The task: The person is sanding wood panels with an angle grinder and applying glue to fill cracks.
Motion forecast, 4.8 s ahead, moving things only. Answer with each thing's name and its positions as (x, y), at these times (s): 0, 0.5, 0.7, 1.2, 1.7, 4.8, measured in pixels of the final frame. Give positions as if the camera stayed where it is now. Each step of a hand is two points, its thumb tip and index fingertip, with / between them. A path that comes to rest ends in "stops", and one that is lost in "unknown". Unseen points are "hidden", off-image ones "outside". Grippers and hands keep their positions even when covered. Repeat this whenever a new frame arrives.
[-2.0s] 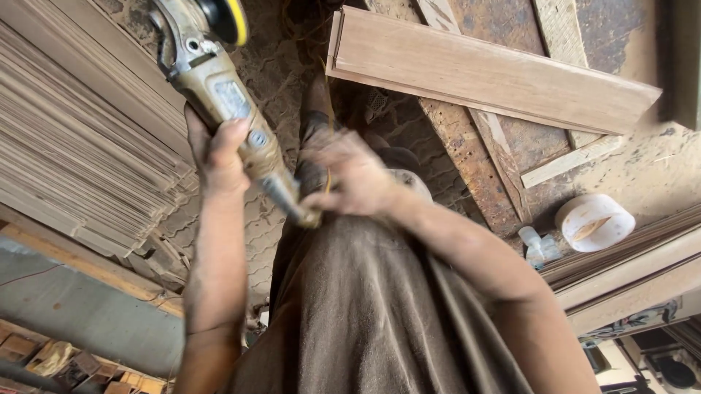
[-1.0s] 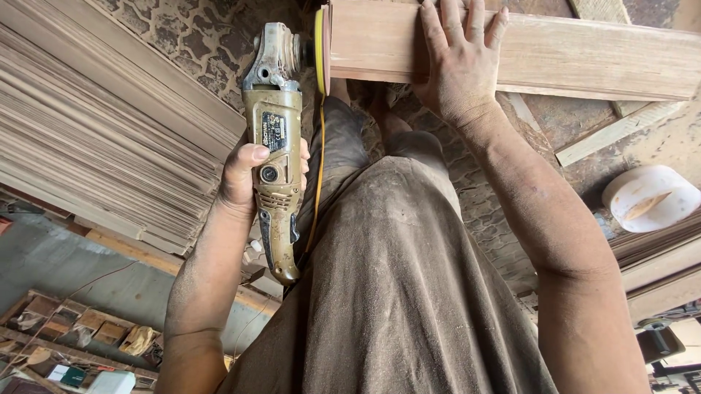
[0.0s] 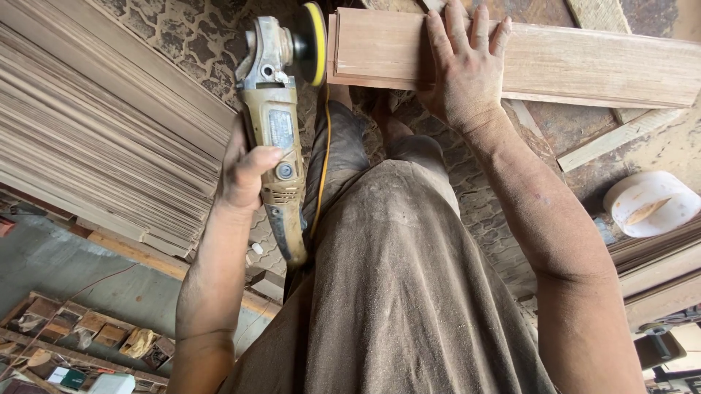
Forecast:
angle grinder with yellow sanding pad: (275, 129) (283, 123) (284, 119) (287, 120) (287, 121) (261, 177)
left hand: (277, 151)/(280, 106) (303, 165)/(267, 128) (303, 163)/(270, 126) (304, 164)/(263, 122) (300, 164)/(258, 120) (268, 188)/(259, 167)
right hand: (421, 89)/(438, 12) (420, 88)/(437, 14) (418, 92)/(437, 14) (417, 93)/(436, 15) (417, 93)/(435, 15) (697, 350)/(685, 344)

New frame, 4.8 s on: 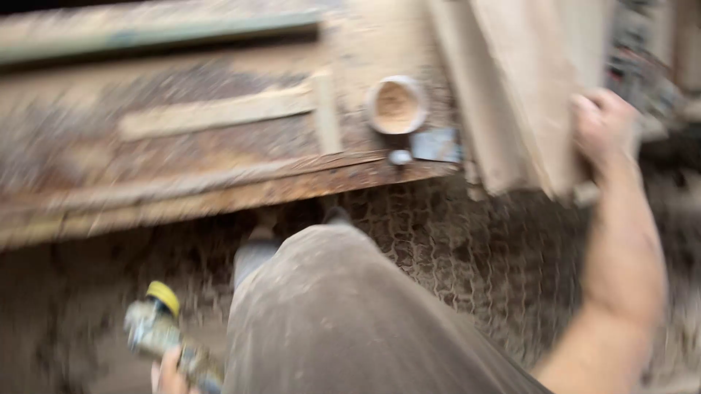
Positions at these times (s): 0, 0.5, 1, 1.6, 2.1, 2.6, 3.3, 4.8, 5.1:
angle grinder with yellow sanding pad: (170, 345) (179, 357) (140, 358) (49, 285) (99, 204) (193, 190) (72, 209) (137, 190) (75, 209)
light wooden panel: (537, 77) (207, 165) (179, 146) (199, 149) stops
left hand: (175, 347)/(170, 340) (184, 360)/(181, 352) (149, 368)/(140, 362) (65, 304)/(44, 291) (97, 246)/(110, 241) (180, 222)/(190, 223) (66, 234)/(97, 230) (127, 221)/(141, 221) (64, 237)/(96, 233)
right hand: (580, 107)/(577, 112) (285, 159)/(290, 155) (215, 168)/(202, 133) (183, 216)/(182, 194) (75, 231)/(90, 221) (176, 212)/(184, 205) (56, 228)/(82, 208) (126, 212)/(136, 204) (64, 228)/(80, 208)

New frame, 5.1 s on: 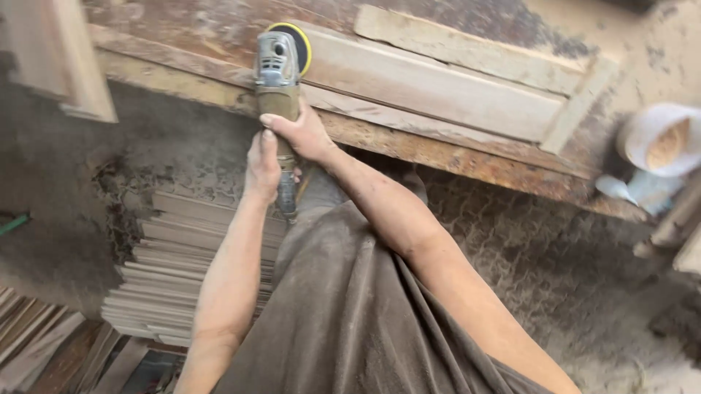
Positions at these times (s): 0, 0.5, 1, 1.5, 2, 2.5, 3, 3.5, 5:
angle grinder with yellow sanding pad: (279, 101) (494, 152) (362, 124) (341, 120) (498, 165) (338, 132) (357, 140) (347, 133) (433, 157)
light wooden panel: (422, 84) (422, 84) (422, 84) (422, 84) (422, 84) (422, 84) (422, 84) (422, 84) (362, 66)
left hand: (270, 131)/(284, 132) (476, 176)/(457, 165) (346, 158)/(337, 150) (330, 155)/(331, 156) (481, 190)/(464, 175) (321, 165)/(315, 161) (327, 164)/(319, 156) (329, 163)/(319, 154) (293, 87)/(271, 74)
right hand: (269, 120)/(278, 98) (487, 167)/(474, 154) (350, 146)/(349, 132) (332, 145)/(338, 128) (493, 182)/(478, 169) (323, 152)/(323, 140) (326, 151)/(323, 145) (334, 153)/(334, 142) (432, 163)/(427, 138)

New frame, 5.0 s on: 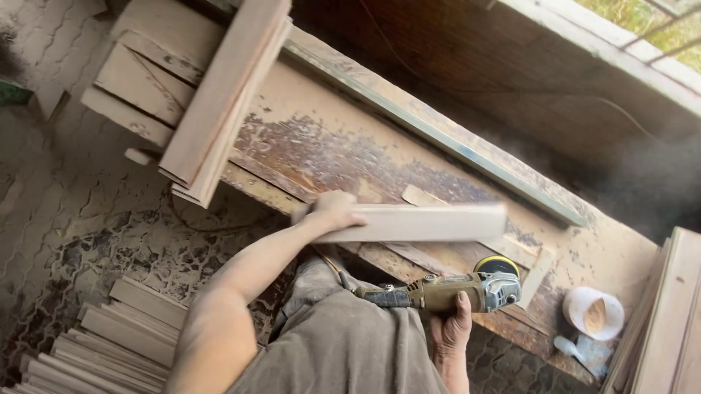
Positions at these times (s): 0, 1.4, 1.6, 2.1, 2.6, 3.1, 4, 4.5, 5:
angle grinder with yellow sanding pad: (449, 293) (381, 223) (394, 222) (401, 224) (401, 224) (401, 224) (401, 224) (401, 224) hidden
light wooden panel: (405, 222) (213, 97) (213, 97) (213, 97) (213, 97) hidden hidden hidden hidden
bundle of wooden panels: (232, 96) (232, 96) (232, 96) (232, 96) (232, 96) (237, 76) (270, 27) (225, 41) (280, 60)
left hand: (365, 224)/(348, 211) (333, 248)/(335, 240) (341, 237)/(344, 234) (271, 271)/(263, 257) (83, 299)/(77, 305) (177, 123)/(173, 108) (164, 88)/(164, 40) (166, 94)/(169, 43) (186, 106)/(197, 74)
right hand: (461, 294)/(452, 277) (375, 229)/(371, 233) (383, 234)/(381, 245) (292, 259)/(297, 263) (165, 258)/(181, 249) (225, 97)/(261, 103) (177, 94)/(193, 82) (181, 83)/(191, 64) (191, 94)/(190, 84)

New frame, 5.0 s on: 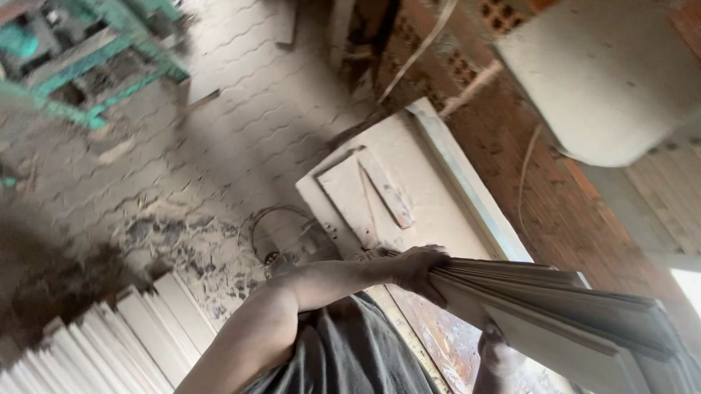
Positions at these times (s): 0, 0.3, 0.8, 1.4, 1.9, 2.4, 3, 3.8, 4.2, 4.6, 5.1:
bundle of wooden panels: (542, 317) (473, 254) (125, 206) outside outside outside outside outside outside outside outside
left hand: (441, 307)/(447, 268) (348, 295)/(365, 242) (132, 326)/(140, 303) outside outside outside outside outside outside outside outside
right hand: (428, 273)/(422, 255) (404, 269)/(394, 258) (127, 219)/(138, 213) outside outside outside outside unknown

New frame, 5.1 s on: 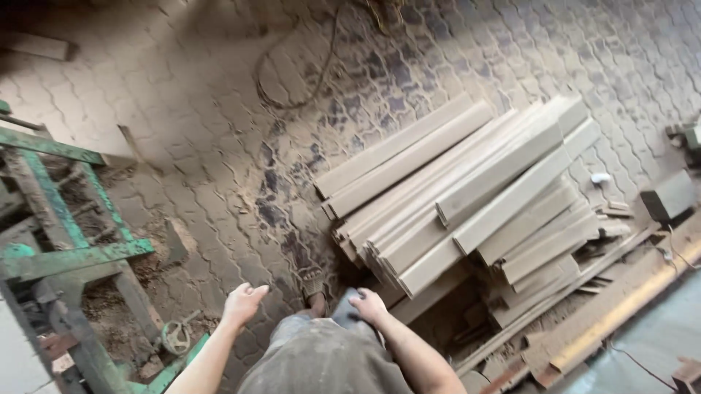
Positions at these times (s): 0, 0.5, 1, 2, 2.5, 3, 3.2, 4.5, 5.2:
left hand: (268, 287)/(255, 287) (263, 258)/(259, 260) (227, 97)/(209, 99) outside outside outside outside outside outside
right hand: (351, 299)/(360, 288) (345, 243)/(365, 236) (351, 73)/(355, 77) (467, 48)/(463, 55) outside outside outside outside outside

